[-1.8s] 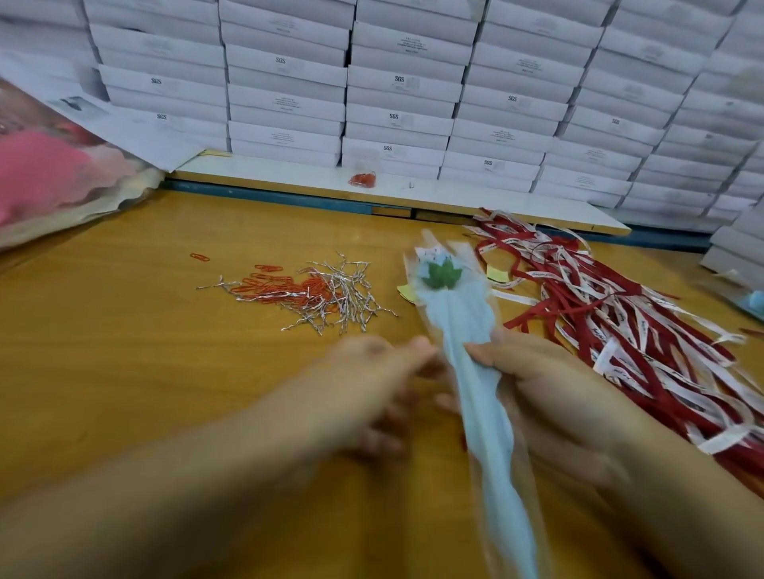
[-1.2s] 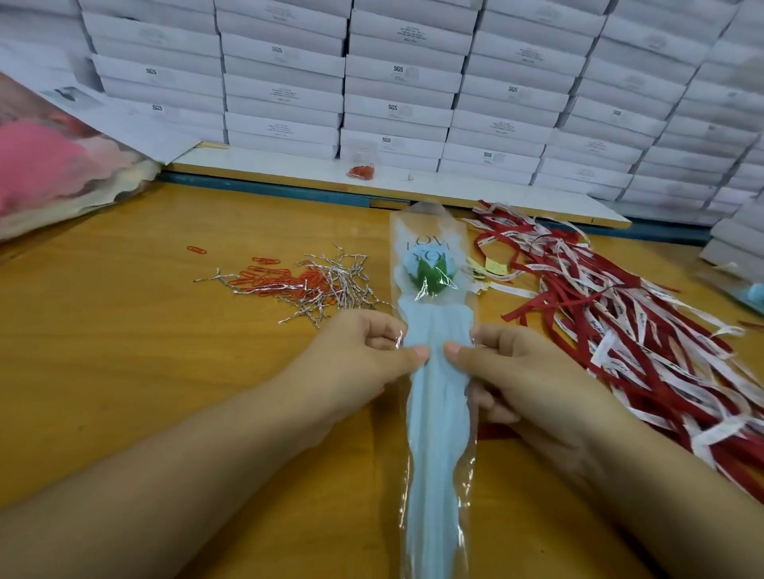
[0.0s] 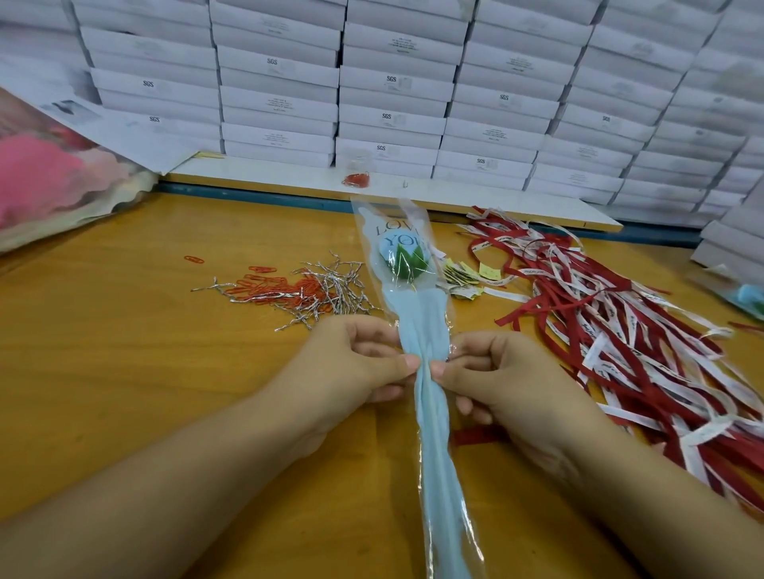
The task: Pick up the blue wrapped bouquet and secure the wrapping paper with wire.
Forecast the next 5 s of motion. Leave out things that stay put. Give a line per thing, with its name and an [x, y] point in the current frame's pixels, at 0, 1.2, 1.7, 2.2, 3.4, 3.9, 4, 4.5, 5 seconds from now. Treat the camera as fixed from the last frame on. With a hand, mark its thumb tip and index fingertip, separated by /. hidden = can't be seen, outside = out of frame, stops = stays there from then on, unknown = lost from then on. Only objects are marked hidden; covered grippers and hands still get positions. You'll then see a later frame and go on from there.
blue wrapped rose bouquet: [427, 370] [432, 368] [432, 369] [433, 363] [430, 354] [404, 343] [395, 340] [399, 334] [392, 331]
left hand: [421, 363]/[419, 348] [437, 361]/[430, 358] [432, 365]/[437, 370] [434, 360]/[445, 366] [436, 352]/[461, 351] [406, 337]/[425, 336] [402, 335]/[421, 330] [403, 328]/[404, 327] [398, 323]/[395, 319]
right hand: [421, 369]/[424, 374] [432, 359]/[441, 364] [430, 373]/[431, 374] [426, 363]/[436, 377] [426, 355]/[445, 367] [419, 289]/[412, 297] [397, 285]/[394, 288] [399, 279]/[403, 290] [465, 259]/[466, 260]

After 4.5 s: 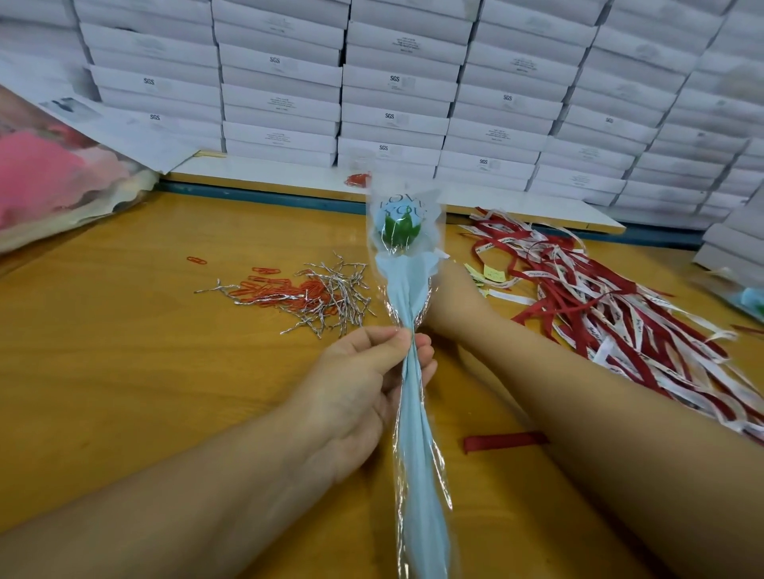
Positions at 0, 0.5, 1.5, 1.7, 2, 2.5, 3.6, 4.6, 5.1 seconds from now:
silver wire tie: hidden hidden [390, 311] [394, 313] [406, 326] [415, 321] [420, 318] [412, 324] [410, 337]
left hand: [415, 335]/[416, 334] [409, 330]/[406, 326] [421, 320]/[437, 328] [416, 318]/[433, 330] [406, 315]/[415, 328] [420, 315]/[429, 320] [423, 311]/[416, 305] [412, 320]/[425, 319] [411, 335]/[433, 332]
right hand: [407, 284]/[412, 295] [475, 265]/[476, 266] [406, 328]/[407, 319] [413, 328]/[401, 324] [417, 340]/[411, 336] [415, 334]/[387, 300] [423, 335]/[399, 325] [410, 344]/[404, 339] [414, 347]/[410, 344]

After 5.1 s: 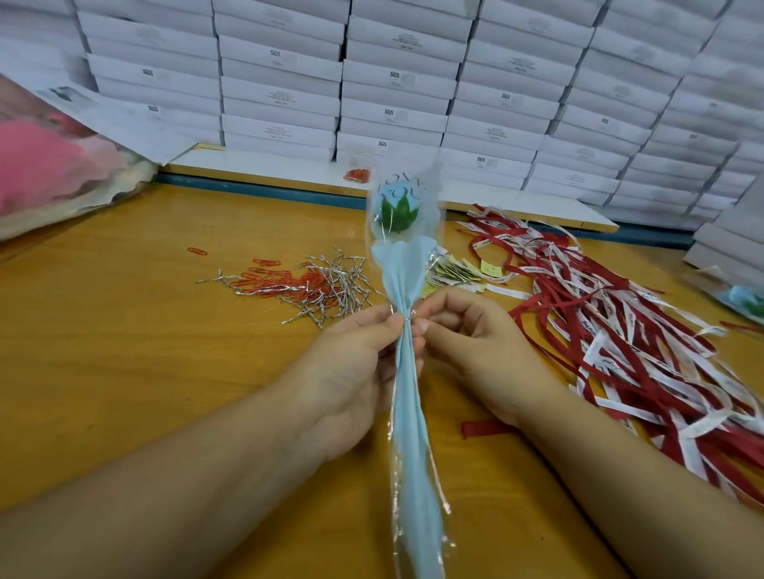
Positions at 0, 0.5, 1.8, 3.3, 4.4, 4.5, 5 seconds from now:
blue wrapped rose bouquet: [406, 325] [409, 330] [416, 322] [431, 320] [422, 320] [420, 319] [408, 313]
left hand: [409, 315]/[431, 311] [423, 319]/[425, 307] [431, 313]/[443, 297] [450, 313]/[462, 301] [435, 308]/[446, 291] [431, 307]/[439, 291] [415, 296]/[427, 285]
right hand: [412, 327]/[408, 324] [412, 322]/[410, 323] [415, 327]/[396, 317] [420, 329]/[401, 319] [419, 323]/[410, 327] [421, 318]/[408, 325] [423, 327]/[393, 321]

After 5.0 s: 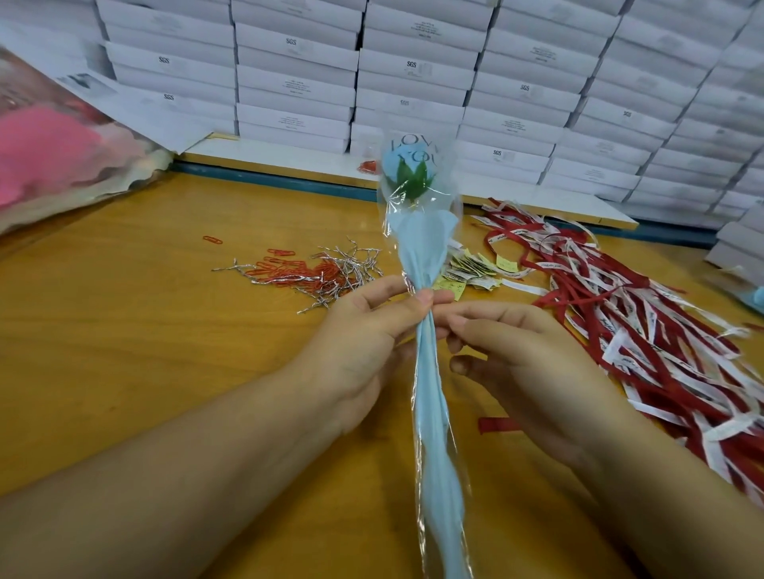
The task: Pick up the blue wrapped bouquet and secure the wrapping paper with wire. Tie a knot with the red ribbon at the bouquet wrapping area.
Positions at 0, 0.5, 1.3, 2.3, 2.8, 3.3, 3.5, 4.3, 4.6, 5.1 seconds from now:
blue wrapped rose bouquet: [426, 313] [420, 320] [439, 326] [451, 346] [457, 356] [445, 363] [448, 363] [448, 363] [443, 362] [420, 358]
red ribbon: hidden [557, 339] [507, 400] [473, 359] [418, 329] [377, 361] [396, 364] [425, 359] [459, 346] [455, 339]
left hand: [434, 296]/[446, 284] [428, 303]/[427, 285] [454, 315]/[461, 303] [442, 340]/[457, 343] [409, 288]/[402, 304] unknown
right hand: [442, 327]/[412, 320] [542, 323]/[557, 331] [439, 349]/[431, 371] [442, 334]/[481, 356] [444, 345]/[478, 363] [441, 343]/[450, 371] [452, 359]/[441, 357] [459, 336]/[471, 372] [466, 334]/[450, 332] [528, 295]/[507, 301]

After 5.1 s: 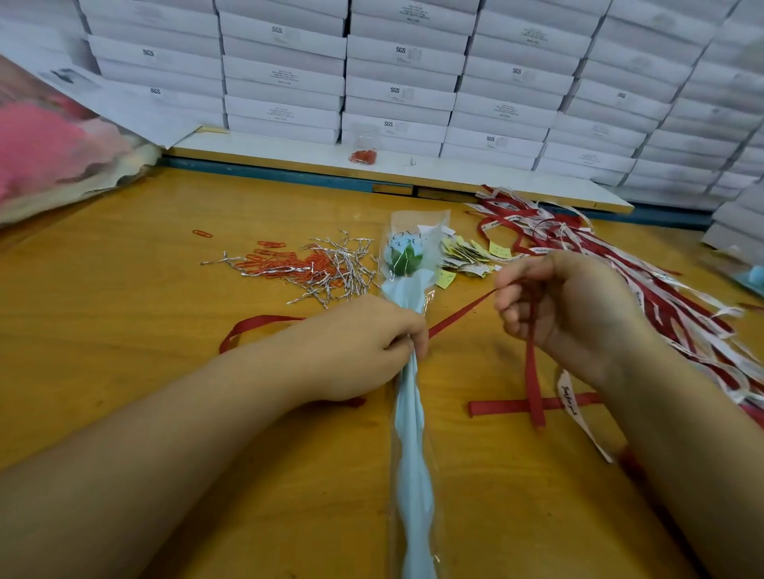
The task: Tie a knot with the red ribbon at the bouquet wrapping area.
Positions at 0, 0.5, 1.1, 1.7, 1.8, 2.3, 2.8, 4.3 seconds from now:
red ribbon: [444, 324] [443, 310] [422, 337] [419, 337] [418, 337] [420, 329] [418, 331] [410, 327]
left hand: [409, 336]/[426, 360] [414, 333]/[429, 342] [390, 321]/[406, 320] [387, 315]/[391, 325] [378, 314]/[393, 322] [367, 314]/[377, 317] [401, 323]/[414, 318] [412, 311]/[413, 326]
right hand: [517, 277]/[495, 284] [474, 305]/[472, 307] [424, 325]/[438, 333] [426, 331]/[427, 338] [423, 329]/[426, 338] [454, 320]/[436, 320] [429, 322]/[420, 329] [428, 297]/[430, 305]

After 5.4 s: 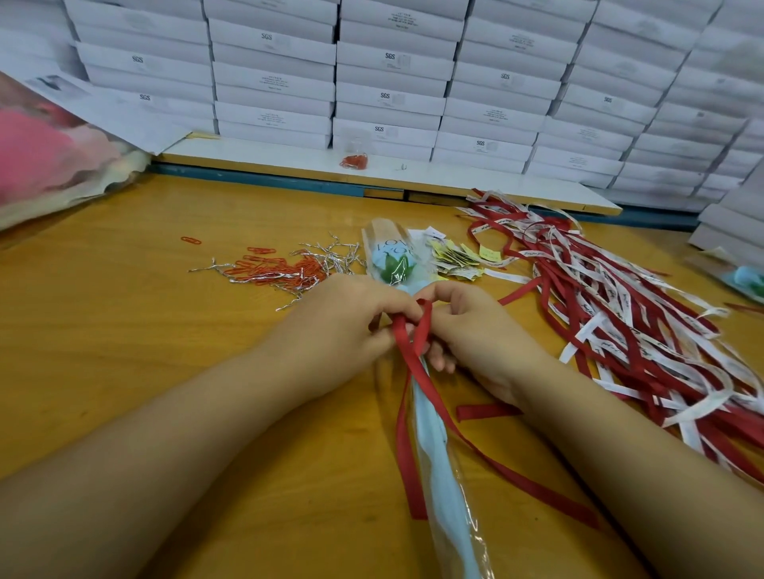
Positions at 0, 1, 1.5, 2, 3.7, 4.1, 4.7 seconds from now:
left hand: [408, 329]/[431, 324] [404, 324]/[415, 339] [404, 316]/[413, 340] [409, 304]/[409, 332] [346, 316]/[347, 331] [384, 304]/[389, 336] [318, 271]/[375, 249]
right hand: [408, 317]/[404, 315] [412, 318]/[411, 313] [399, 331]/[401, 333] [478, 263]/[483, 298] [430, 332]/[431, 345] [420, 340]/[420, 347] [425, 344]/[426, 349]

